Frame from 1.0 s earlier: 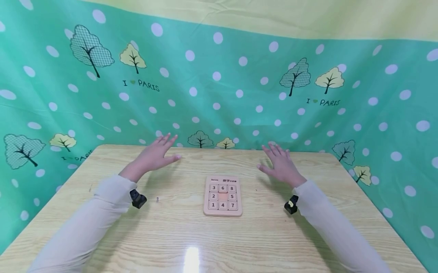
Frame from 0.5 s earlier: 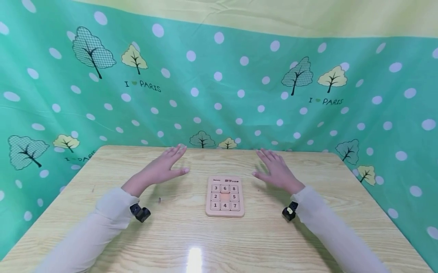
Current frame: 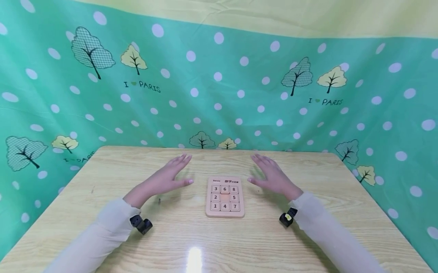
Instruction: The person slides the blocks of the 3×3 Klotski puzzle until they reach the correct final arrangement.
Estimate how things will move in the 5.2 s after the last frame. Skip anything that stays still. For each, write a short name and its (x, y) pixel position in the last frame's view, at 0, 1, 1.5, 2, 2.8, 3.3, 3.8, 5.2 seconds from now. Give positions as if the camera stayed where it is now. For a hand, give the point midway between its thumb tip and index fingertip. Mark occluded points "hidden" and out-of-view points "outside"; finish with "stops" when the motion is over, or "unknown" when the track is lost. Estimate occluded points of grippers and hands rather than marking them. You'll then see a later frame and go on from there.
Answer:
wooden number tile 5: (234, 197) (234, 197) (234, 197) (234, 197) (234, 197) (234, 197) (234, 197) (225, 196)
right hand: (248, 168) (240, 182) (236, 189) (234, 194) (235, 196) (236, 196) (235, 198) (226, 199)

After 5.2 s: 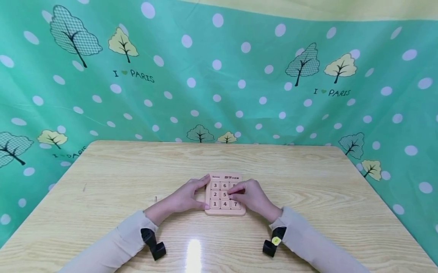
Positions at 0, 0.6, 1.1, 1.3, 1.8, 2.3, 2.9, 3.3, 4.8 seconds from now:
wooden number tile 7: (235, 204) (235, 204) (235, 204) (235, 204) (235, 203) (235, 196) (235, 195) hidden hidden
right hand: (226, 197) (229, 198) (236, 205) (236, 206) (236, 205) (234, 198) (232, 197) (224, 202) (218, 207)

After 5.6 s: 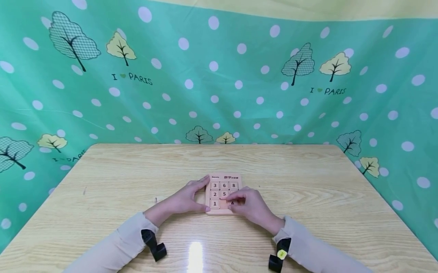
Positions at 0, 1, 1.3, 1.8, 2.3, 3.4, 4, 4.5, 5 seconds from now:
wooden number tile 1: (215, 204) (215, 204) (215, 204) (215, 204) (215, 204) (224, 204) stops
right hand: (225, 206) (219, 205) (210, 205) (207, 206) (208, 206) (217, 207) (217, 200) stops

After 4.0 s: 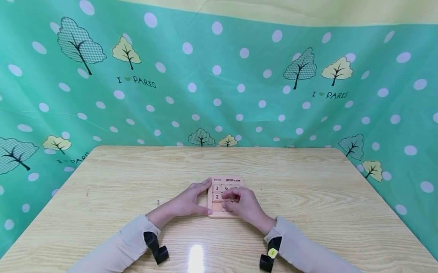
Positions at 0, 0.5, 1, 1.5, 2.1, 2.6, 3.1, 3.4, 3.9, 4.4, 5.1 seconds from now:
wooden number tile 2: (217, 197) (217, 197) (217, 199) (217, 206) stops
wooden number tile 3: (217, 188) (217, 188) (217, 188) (217, 188) (217, 188) (217, 188) (217, 188) (217, 191) (217, 197) stops
right hand: (220, 203) (219, 198) (217, 200) (218, 208) (218, 199) (217, 189) (216, 189) (216, 192) (216, 198) (218, 196) (227, 189)

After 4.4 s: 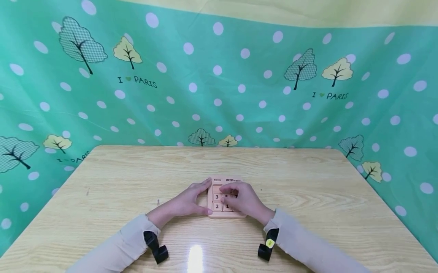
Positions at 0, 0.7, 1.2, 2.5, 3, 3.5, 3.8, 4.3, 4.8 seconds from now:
wooden number tile 6: hidden (226, 187) (224, 188) (217, 189) stops
right hand: (218, 196) (228, 189) (226, 190) (221, 189) (230, 189) (235, 189) (237, 190) (236, 190) (229, 190)

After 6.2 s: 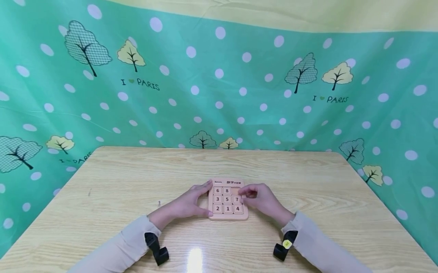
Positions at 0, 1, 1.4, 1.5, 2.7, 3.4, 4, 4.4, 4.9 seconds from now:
wooden number tile 7: (237, 199) (237, 199) (237, 198) (237, 197) (236, 191) stops
right hand: (237, 199) (236, 200) (236, 199) (236, 198) (235, 192) (236, 200) (238, 210) (238, 210) (236, 203)

